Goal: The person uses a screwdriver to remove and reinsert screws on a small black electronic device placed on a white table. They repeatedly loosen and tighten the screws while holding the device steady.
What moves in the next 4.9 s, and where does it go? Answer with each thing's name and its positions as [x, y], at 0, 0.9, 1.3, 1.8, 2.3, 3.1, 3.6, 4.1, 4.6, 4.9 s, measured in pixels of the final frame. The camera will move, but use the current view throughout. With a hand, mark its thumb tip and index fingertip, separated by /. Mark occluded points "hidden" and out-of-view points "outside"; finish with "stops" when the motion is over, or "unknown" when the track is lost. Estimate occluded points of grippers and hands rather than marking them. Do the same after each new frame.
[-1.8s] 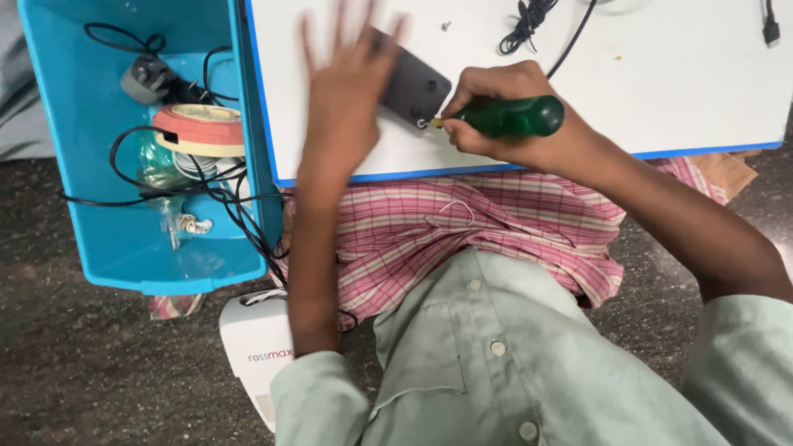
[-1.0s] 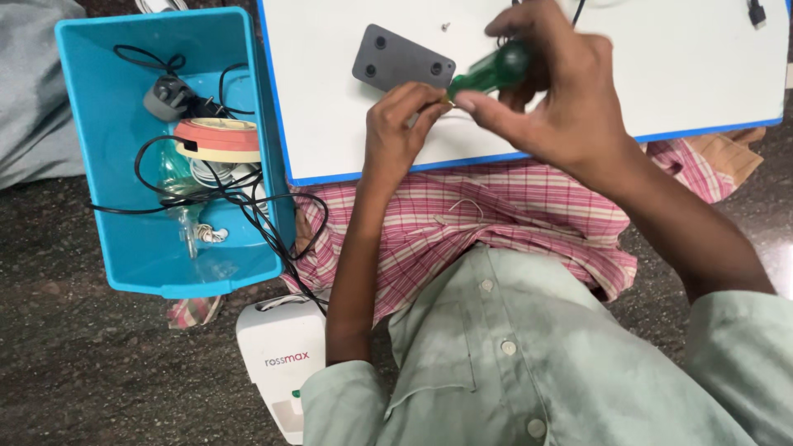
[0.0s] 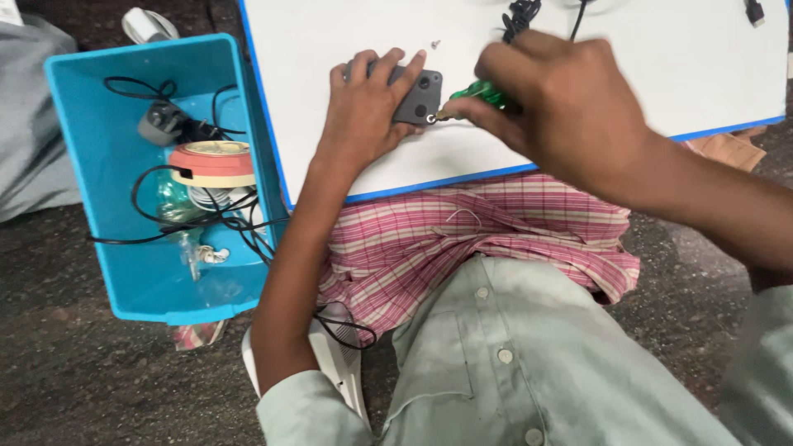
small black electronic device with cord: [394, 93] [407, 109] [405, 105] [404, 98] [404, 102] [398, 103] [375, 70] [385, 64] [392, 42] [396, 45]
green-handled screwdriver: [481, 97] [467, 131] [470, 117] [513, 135] [518, 130] [472, 98] [539, 95] [559, 122] [486, 57] [530, 101]
small silver screw: [431, 119] [415, 117] [416, 118] [438, 111] [438, 111] [420, 94] stops
left hand: [419, 134]/[422, 52] [427, 136]/[425, 76] [425, 138]/[424, 76] [424, 129]/[418, 64] [423, 127]/[417, 62] [416, 135]/[419, 72] [376, 113]/[392, 47] [451, 101]/[324, 66] [446, 87]/[327, 41] [435, 81]/[341, 27]
right hand: [459, 114]/[491, 79] [526, 147]/[500, 114] [537, 128]/[496, 117] [548, 156]/[513, 126] [547, 152]/[515, 121] [528, 94]/[492, 87] [553, 121]/[535, 76] [593, 151]/[578, 102] [489, 107]/[492, 64] [536, 110]/[528, 79]

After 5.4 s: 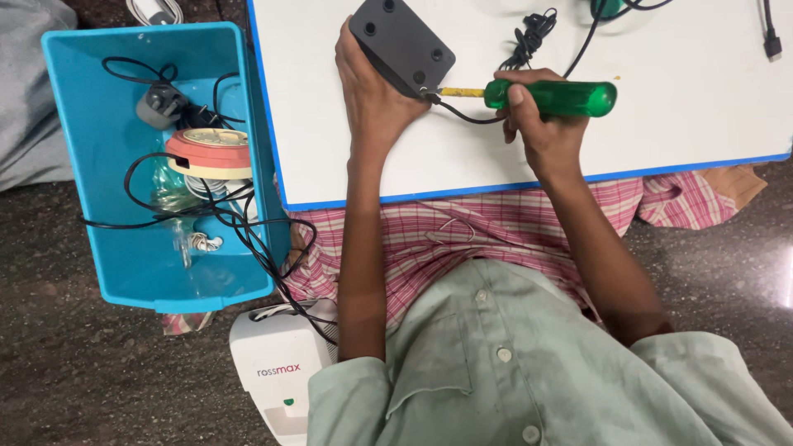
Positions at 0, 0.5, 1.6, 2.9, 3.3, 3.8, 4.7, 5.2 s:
small black electronic device with cord: [401, 45] [403, 49] [411, 49] [428, 55] [426, 53] [424, 51] [425, 51] [432, 44]
green-handled screwdriver: [511, 95] [517, 92] [477, 56] [462, 85] [480, 57] [469, 59] [481, 62] [493, 40]
small silver screw: [424, 92] [426, 94] [430, 99] [429, 101] [432, 97] [434, 98] [437, 100] [443, 93]
left hand: [432, 87]/[350, 20] [433, 88]/[354, 27] [441, 97]/[368, 27] [451, 95]/[384, 24] [448, 96]/[384, 24] [447, 95]/[379, 23] [448, 97]/[379, 23] [446, 98]/[382, 17]
right hand: [514, 88]/[505, 79] [518, 81]/[510, 77] [462, 80]/[482, 33] [479, 84]/[499, 43] [515, 46]/[514, 24] [477, 57]/[495, 26] [527, 68]/[494, 53] [532, 66]/[518, 37]

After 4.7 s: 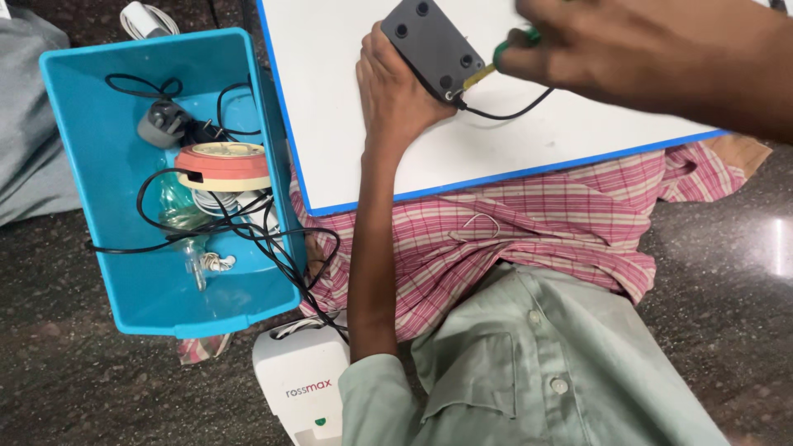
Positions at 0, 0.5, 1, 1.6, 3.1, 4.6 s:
green-handled screwdriver: [508, 53] [523, 30] [541, 112] [526, 90] [540, 142] [507, 66]
right hand: [558, 56]/[522, 43] [566, 53]/[551, 25] [575, 134]/[557, 107] [581, 108]/[548, 83] [565, 170]/[548, 127] [562, 81]/[542, 75]

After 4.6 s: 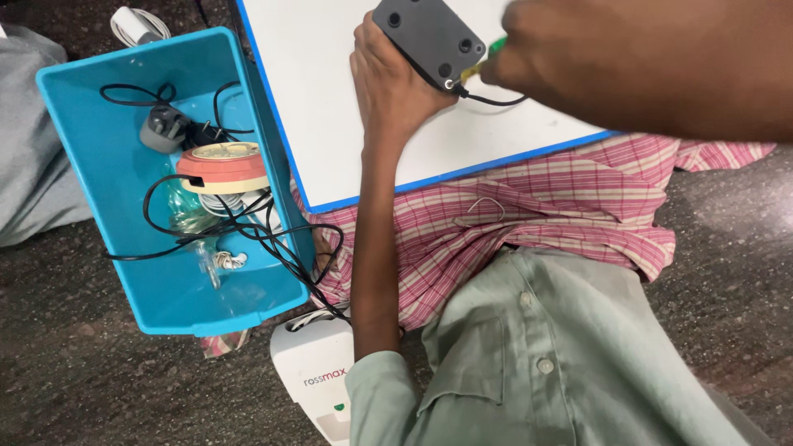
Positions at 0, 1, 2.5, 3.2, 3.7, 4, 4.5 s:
green-handled screwdriver: [496, 50] [544, 139] [535, 111] [505, 60] [471, 75] [538, 89] [534, 114]
small silver screw: [449, 84] [447, 78] [450, 76] [452, 79] [460, 76] [467, 73] [459, 75]
left hand: [455, 78]/[374, 11] [453, 76]/[364, 13] [455, 75]/[368, 14] [456, 78]/[368, 13] [434, 58]/[366, 16] [450, 79]/[365, 11] [457, 75]/[368, 13]
right hand: [556, 62]/[535, 56] [545, 154]/[529, 118] [545, 123]/[499, 87] [520, 63]/[497, 52] [500, 86]/[486, 64] [546, 113]/[506, 60] [532, 123]/[499, 92]

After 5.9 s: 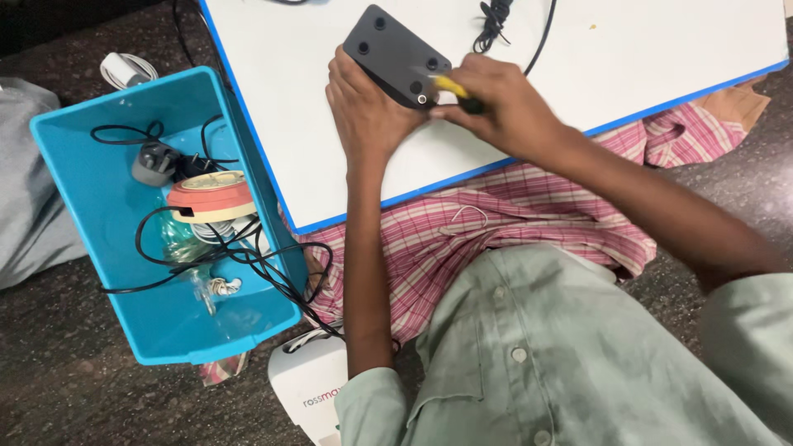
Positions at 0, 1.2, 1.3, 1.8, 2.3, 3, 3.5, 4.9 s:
small black electronic device with cord: [396, 57] [396, 56] [396, 58] [395, 58] [392, 55] [395, 52] [393, 67] [396, 125]
green-handled screwdriver: [471, 100] [440, 102] [439, 106] [448, 87] [440, 93] [440, 89] hidden [615, 39]
left hand: [434, 99]/[343, 48] [435, 98]/[348, 46] [437, 97]/[349, 45] [417, 97]/[348, 44] [425, 101]/[345, 40] [436, 119]/[355, 39] [423, 113]/[335, 48] [409, 158]/[334, 118]
right hand: [445, 114]/[441, 86] [431, 114]/[427, 94] [430, 119]/[427, 101] [437, 113]/[411, 120] [436, 114]/[401, 123] [429, 107]/[384, 112] unknown

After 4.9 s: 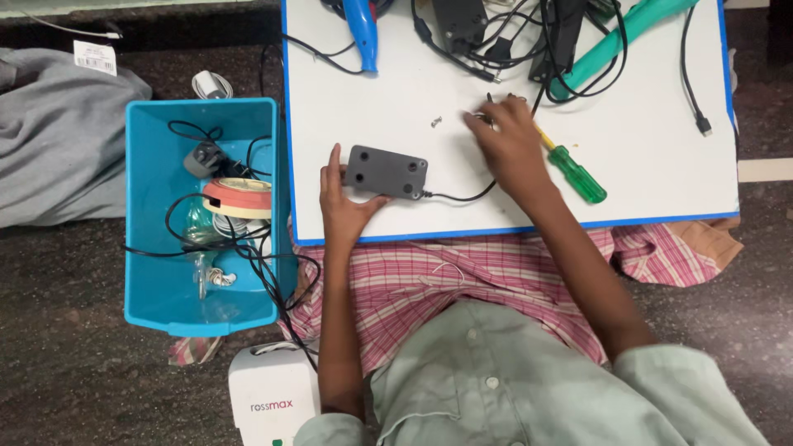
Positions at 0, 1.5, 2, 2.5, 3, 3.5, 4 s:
small black electronic device with cord: [385, 172] [385, 176] [388, 173] [388, 175] [398, 169] stops
green-handled screwdriver: [561, 159] [561, 159] [561, 159] [561, 159] [565, 173] [530, 216] [503, 193]
small silver screw: hidden [408, 168] [415, 167] [427, 170] [427, 170] [427, 170] [425, 163]
left hand: [390, 202]/[338, 152] [426, 205]/[340, 181] [422, 204]/[338, 176] [423, 203]/[339, 177] [421, 203]/[348, 157] [431, 205]/[353, 157] [427, 202]/[358, 158]
right hand: [484, 132]/[470, 115] [429, 163]/[425, 162] [431, 165]/[428, 163] [458, 153]/[454, 150] [572, 191]/[590, 166] [549, 240]/[539, 212] [518, 210]/[509, 192]

